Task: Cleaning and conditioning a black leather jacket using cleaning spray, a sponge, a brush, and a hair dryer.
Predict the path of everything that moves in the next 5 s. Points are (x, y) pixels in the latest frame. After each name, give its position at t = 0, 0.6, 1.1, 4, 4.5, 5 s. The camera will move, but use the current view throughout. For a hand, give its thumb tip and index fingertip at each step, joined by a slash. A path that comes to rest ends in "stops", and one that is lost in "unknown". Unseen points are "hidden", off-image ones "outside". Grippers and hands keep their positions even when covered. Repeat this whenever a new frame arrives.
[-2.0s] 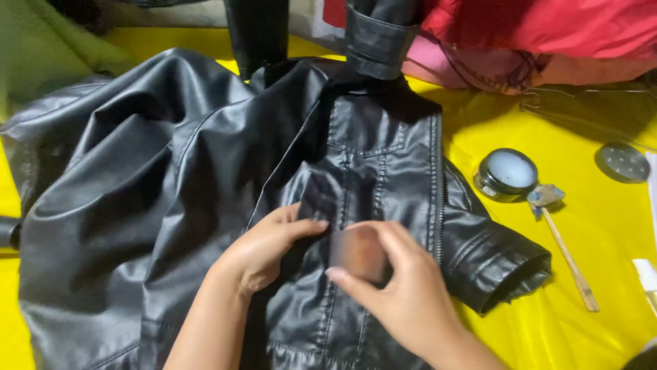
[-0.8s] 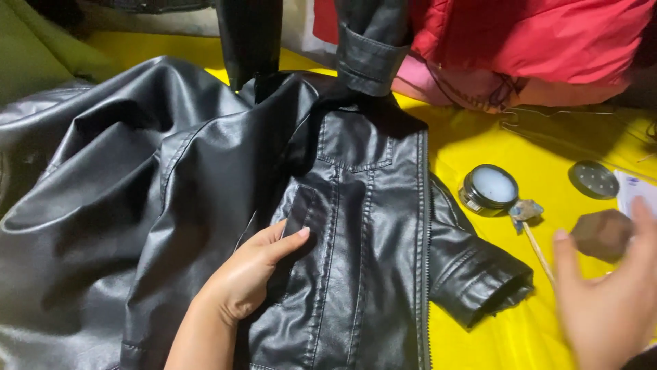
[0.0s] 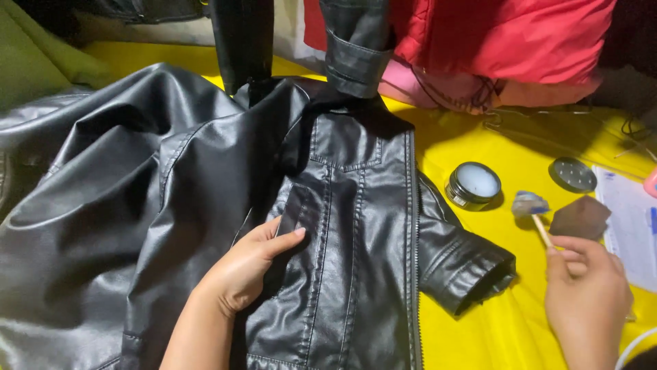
black leather jacket: (231, 226) (233, 228) (239, 215) stops
wooden-handled brush: (544, 234) (362, 246) (332, 266) (518, 217) stops
small clear spray bottle: (592, 284) (592, 284) (592, 284) (592, 284) (597, 271) (600, 263)
left hand: (305, 231)/(313, 219) (287, 205)/(311, 214) (297, 215)/(309, 223) (297, 225)/(277, 226) stops
right hand: (557, 254)/(554, 243) (376, 266)/(369, 258) (352, 276)/(345, 273) unknown

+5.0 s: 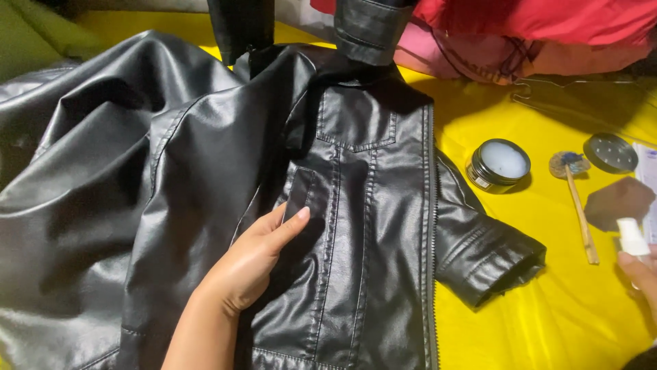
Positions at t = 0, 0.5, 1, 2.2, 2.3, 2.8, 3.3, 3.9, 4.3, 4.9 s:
small clear spray bottle: (637, 249) (585, 136) hidden (350, 309) (340, 294) (349, 254) (330, 262) (378, 179) (407, 163) (361, 226)
left hand: (307, 211)/(285, 208) (306, 213)/(285, 210) (306, 216)/(296, 210) (309, 213)/(328, 207) (308, 214)/(327, 208) (313, 216)/(330, 209) (324, 233)/(335, 210) (319, 226)/(334, 204) stops
right hand: (623, 255)/(631, 257) (570, 138)/(580, 146) (597, 139)/(583, 162) (351, 274)/(308, 255) (335, 285)/(314, 258) (320, 245)/(319, 220) (304, 254)/(305, 245) (347, 168)/(349, 153) (377, 159)/(381, 142) (330, 224)/(332, 213)

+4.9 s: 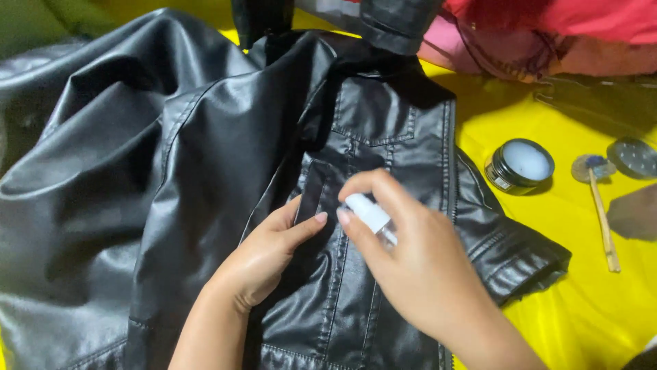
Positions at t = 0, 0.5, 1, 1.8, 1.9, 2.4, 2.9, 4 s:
small clear spray bottle: (375, 220) (400, 230) (373, 228) (360, 220) (381, 189) (330, 252) (393, 193) (575, 170)
open black jar of leather conditioner: (520, 166) (520, 166) (520, 166) (520, 166) (520, 166) (520, 166) (520, 166) (500, 151)
right hand: (344, 216)/(345, 205) (360, 216)/(363, 204) (348, 227)/(343, 207) (330, 216)/(332, 217) (352, 175)/(352, 168) (295, 251)/(296, 257) (357, 188)/(358, 180) (547, 171)/(579, 160)

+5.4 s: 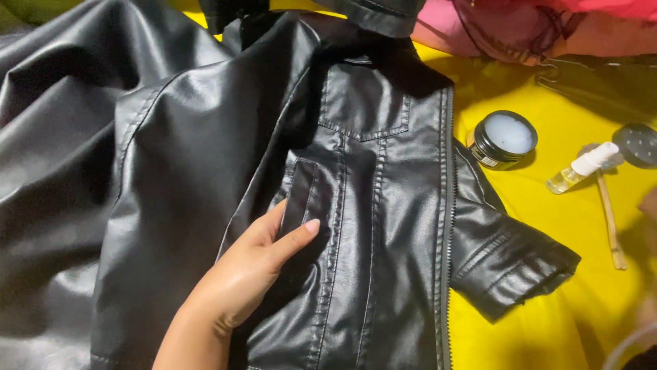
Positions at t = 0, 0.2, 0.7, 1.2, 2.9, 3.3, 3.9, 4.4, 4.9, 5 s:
brown sponge: (649, 206) (526, 182) (363, 249) (317, 275) (588, 243) stops
small clear spray bottle: (581, 169) (581, 169) (581, 169) (581, 169) (586, 155) (634, 225) (414, 286) (391, 250) (514, 233) (547, 199)
left hand: (318, 222)/(336, 201) (318, 229)/(331, 195) (298, 204)/(323, 197) (289, 195)/(307, 191) (328, 228)/(329, 192) (247, 276)/(237, 215) (367, 305)/(359, 289) (84, 340)/(108, 227) outside/(164, 326) outside/(255, 258)
right hand: (651, 182)/(638, 174) (506, 196)/(554, 157) (341, 266)/(353, 222) (291, 291)/(297, 244) (577, 152)/(588, 140) (597, 323)/(604, 278) (374, 275)/(377, 226) (332, 270)/(357, 227) (460, 247)/(469, 213) (493, 199)/(509, 173)

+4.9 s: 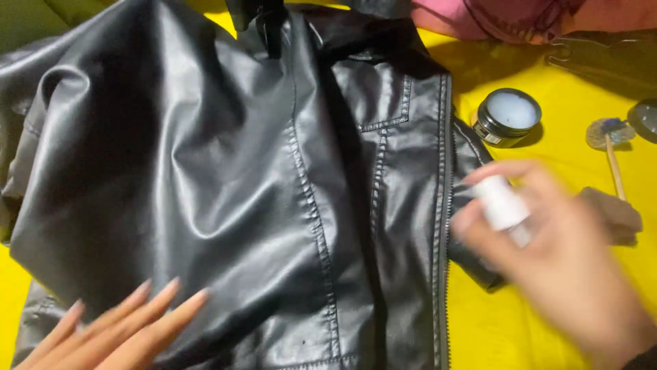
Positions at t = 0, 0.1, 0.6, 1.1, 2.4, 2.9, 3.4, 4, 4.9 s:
black leather jacket: (246, 190) (251, 192) (249, 182) (249, 184) (247, 190) (247, 190) (258, 212) (236, 261) (229, 250)
small clear spray bottle: (506, 210) (544, 176) (527, 146) (462, 242) (545, 278) (556, 290) stops
black and gold hair dryer: hidden hidden hidden hidden hidden hidden outside (440, 227) (596, 281)
left hand: (170, 369)/(197, 298) (285, 335)/(268, 237) (383, 174)/(361, 129) (363, 207)/(347, 158) unknown
right hand: (454, 224)/(464, 192) (489, 178)/(507, 152) (500, 155)/(510, 125) (425, 223)/(424, 201) (531, 281)/(532, 244) (454, 314)/(443, 263) (289, 276)/(295, 214) (377, 313)/(340, 279) outside

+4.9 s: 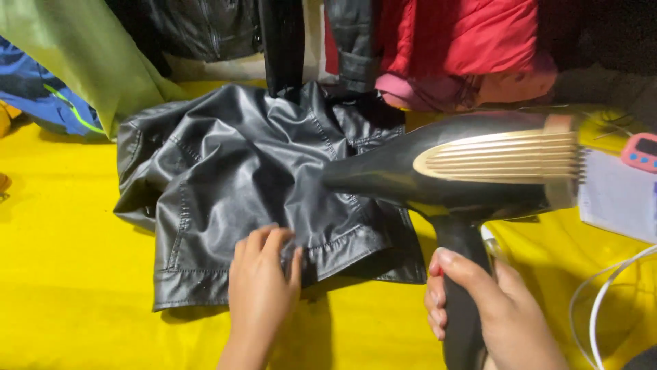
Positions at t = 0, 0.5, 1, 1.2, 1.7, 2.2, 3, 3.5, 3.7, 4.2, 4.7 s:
black and gold hair dryer: (467, 170) (457, 187) (437, 197) (440, 196) (436, 202) (423, 215) (453, 205) (500, 192) (499, 194) (489, 191) (502, 193)
left hand: (300, 252)/(292, 236) (299, 227)/(278, 197) (295, 226)/(269, 197) (294, 227)/(271, 198) (294, 227)/(271, 199) (290, 236)/(273, 199) (288, 227)/(273, 204) (290, 224)/(266, 205) (286, 223)/(276, 209) stops
right hand: (441, 254)/(435, 273) (432, 273)/(434, 302) (420, 287)/(424, 318) (421, 289)/(425, 320) (418, 297)/(425, 330) (411, 313)/(426, 346) (453, 293)/(439, 327) (492, 286)/(471, 319) (490, 284)/(470, 319) (483, 288)/(457, 320) (495, 292)/(457, 320)

